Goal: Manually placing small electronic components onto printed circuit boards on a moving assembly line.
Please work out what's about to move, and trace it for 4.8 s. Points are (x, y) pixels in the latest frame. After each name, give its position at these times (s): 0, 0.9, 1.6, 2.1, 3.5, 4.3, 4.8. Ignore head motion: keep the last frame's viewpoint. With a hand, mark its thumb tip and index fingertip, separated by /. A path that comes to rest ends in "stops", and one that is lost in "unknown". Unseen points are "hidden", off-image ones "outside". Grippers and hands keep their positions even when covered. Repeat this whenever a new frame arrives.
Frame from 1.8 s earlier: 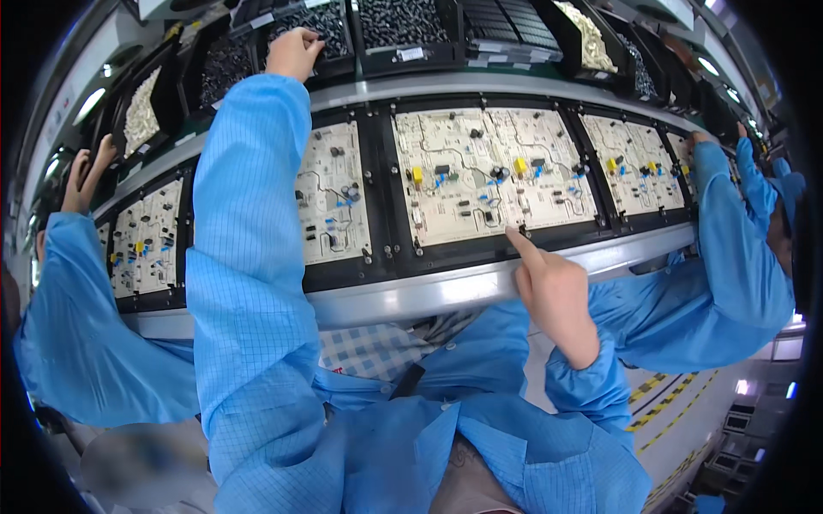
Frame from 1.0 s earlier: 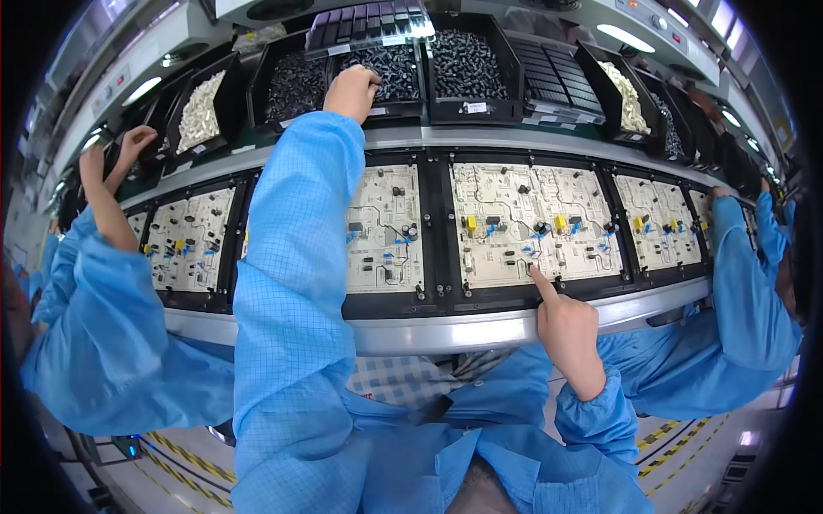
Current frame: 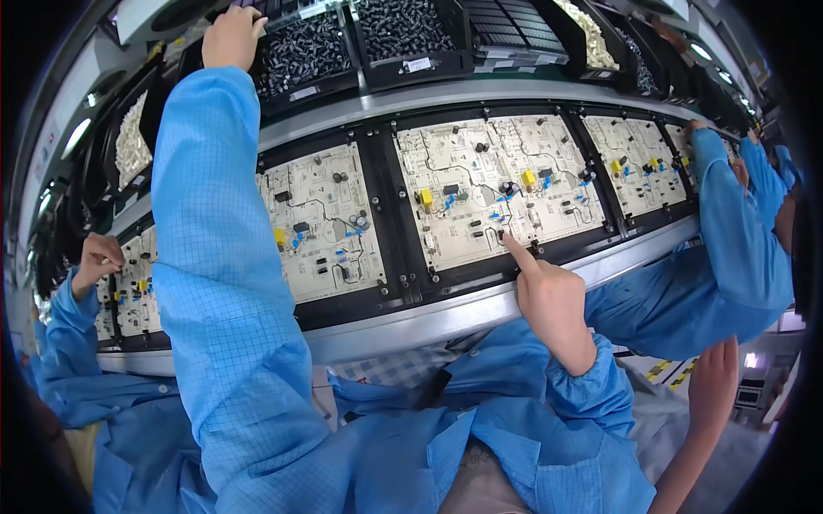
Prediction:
left hand: (258, 20)/(249, 18) (240, 85)/(234, 81) (243, 92)/(233, 88) (236, 91)/(229, 88) (230, 61)/(234, 47) (273, 49)/(269, 47) (259, 79)/(256, 71)
right hand: (529, 272)/(511, 234) (512, 276)/(517, 277) (497, 277)/(500, 274) (490, 274)/(493, 272) (486, 265)/(488, 262) (476, 266)/(479, 262) (536, 91)/(535, 78)

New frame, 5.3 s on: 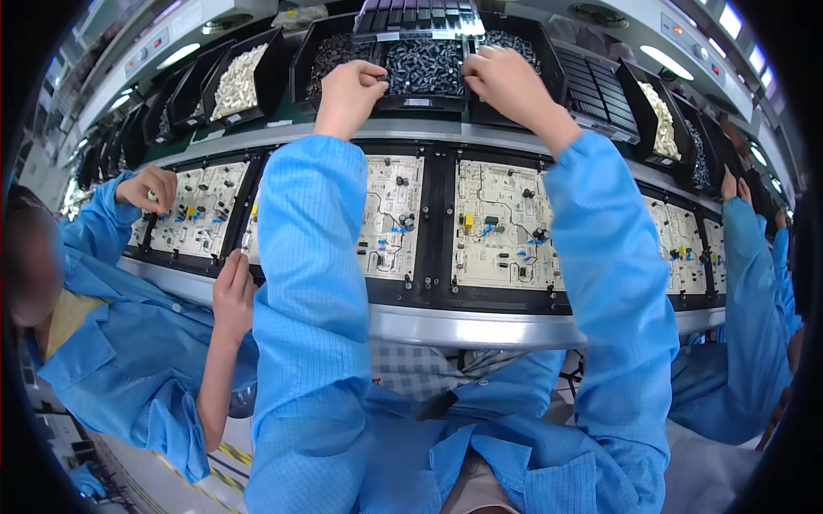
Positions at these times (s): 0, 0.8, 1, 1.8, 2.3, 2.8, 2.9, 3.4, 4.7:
small black leaded component: (383, 78) (400, 120) (413, 124) (400, 107) (365, 88) (374, 90) (380, 86) (401, 126) hidden
black cylindrical capacitor: hidden hidden (570, 174) (610, 279) (606, 276) stops
left hand: (380, 88)/(377, 76) (407, 128)/(407, 114) (411, 134)/(412, 118) (396, 113)/(396, 103) (366, 91)/(363, 81) (377, 97)/(375, 83) (380, 94)/(379, 81) (404, 134)/(399, 124) (189, 193)/(179, 190)
right hand: (473, 78)/(473, 75) (488, 90)/(482, 86) (574, 177)/(569, 161) (612, 288)/(613, 276) (609, 285)/(611, 272) (610, 285)/(611, 273) (611, 282)/(613, 271) (589, 211)/(586, 192) (162, 189)/(162, 183)

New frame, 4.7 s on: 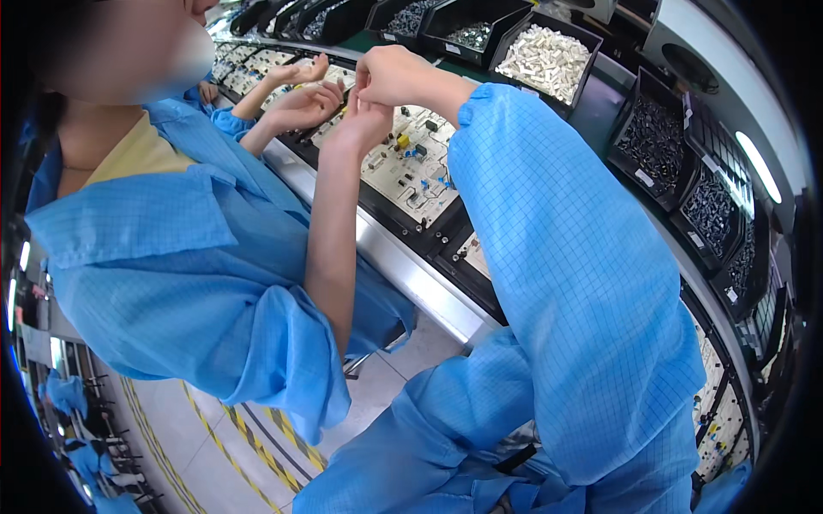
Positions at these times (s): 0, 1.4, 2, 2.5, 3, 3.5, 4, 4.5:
small black leaded component: hidden (628, 293) (686, 301) (684, 286) (684, 285) (692, 297) (659, 149) hidden
small dark round component: hidden hidden (706, 382) (695, 381) stops
left hand: (377, 116)/(361, 105) (622, 300)/(631, 286) (681, 307)/(689, 298) (681, 289)/(686, 281) (680, 289)/(685, 278) (688, 302)/(693, 292) (660, 156)/(653, 140) (704, 147)/(699, 132)
right hand: (362, 95)/(363, 87) (711, 223)/(713, 217) (699, 385)/(701, 375) (691, 381)/(694, 373) (692, 378)/(691, 376) (690, 379)/(690, 375) (733, 304)/(734, 297) (729, 212)/(726, 203)

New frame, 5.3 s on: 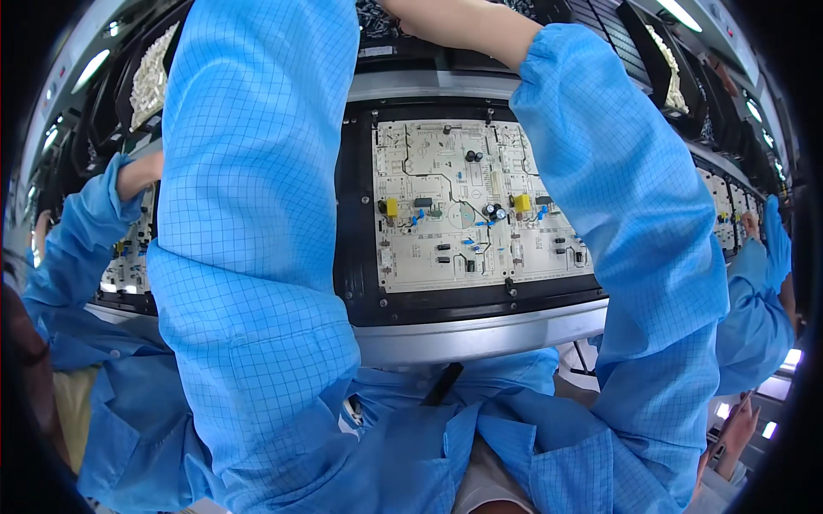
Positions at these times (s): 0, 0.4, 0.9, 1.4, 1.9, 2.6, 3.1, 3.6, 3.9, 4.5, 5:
black cylindrical capacitor: hidden (559, 79) (593, 143) (586, 159) (585, 168) (587, 171) (590, 220) (592, 129) hidden hidden hidden
black rectangular box capacitor: hidden hidden hidden (408, 142) (401, 156) stops
left hand: outside outside outside (397, 131)/(391, 127) (390, 146)/(396, 136) (387, 157)/(393, 139) outside outside (417, 4)/outside outside outside
right hand: (402, 18)/(410, 19) (562, 91)/(558, 71) (593, 151)/(591, 134) (586, 165)/(585, 147) (582, 172)/(579, 156) (584, 175)/(581, 160) (589, 229)/(588, 209) (590, 140)/(591, 118) (448, 4)/outside outside (528, 3)/outside

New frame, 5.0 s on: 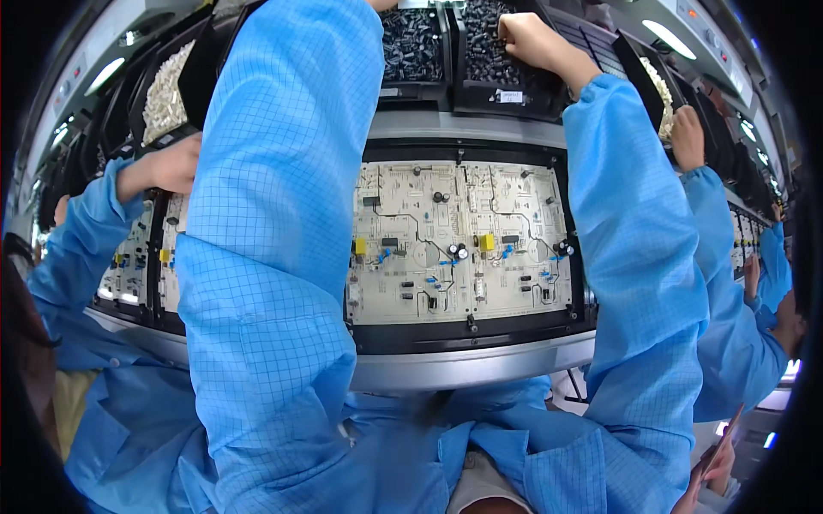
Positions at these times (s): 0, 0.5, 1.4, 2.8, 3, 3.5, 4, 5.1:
black rectangular box capacitor: hidden hidden (488, 179) (483, 196) stops
left hand: outside outside (483, 174)/(477, 163) (468, 188)/(471, 179) (467, 187)/(469, 178) (468, 193)/(472, 183) (469, 200)/(471, 186) (297, 164)/(305, 127)
right hand: (503, 42)/(499, 33) (514, 42)/(510, 32) (537, 196)/(538, 186) (535, 200)/(534, 179) (533, 199)/(534, 179) (552, 171)/(552, 151) (498, 56)/(501, 49) (556, 58)/(565, 51)

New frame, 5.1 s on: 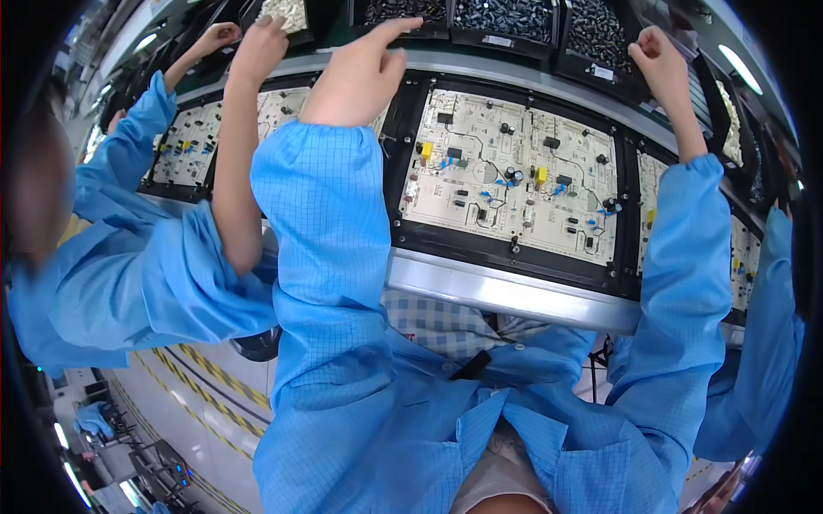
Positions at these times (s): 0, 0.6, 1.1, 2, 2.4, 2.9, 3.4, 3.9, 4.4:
left hand: (400, 61)/(413, 36) (400, 150)/(415, 137) (425, 134)/(439, 108) (465, 146)/(494, 120) (464, 204)/(493, 196) (473, 216)/(478, 202) (468, 220)/(472, 208) (502, 212)/(507, 188) (524, 198)/(524, 173)
right hand: (637, 46)/(646, 43) (673, 139)/(674, 135) (668, 147)/(669, 142) (669, 150)/(671, 143) (670, 150)/(671, 144) (667, 153)/(669, 147) (666, 155)/(669, 150) (657, 159)/(659, 147) (593, 143)/(570, 127)

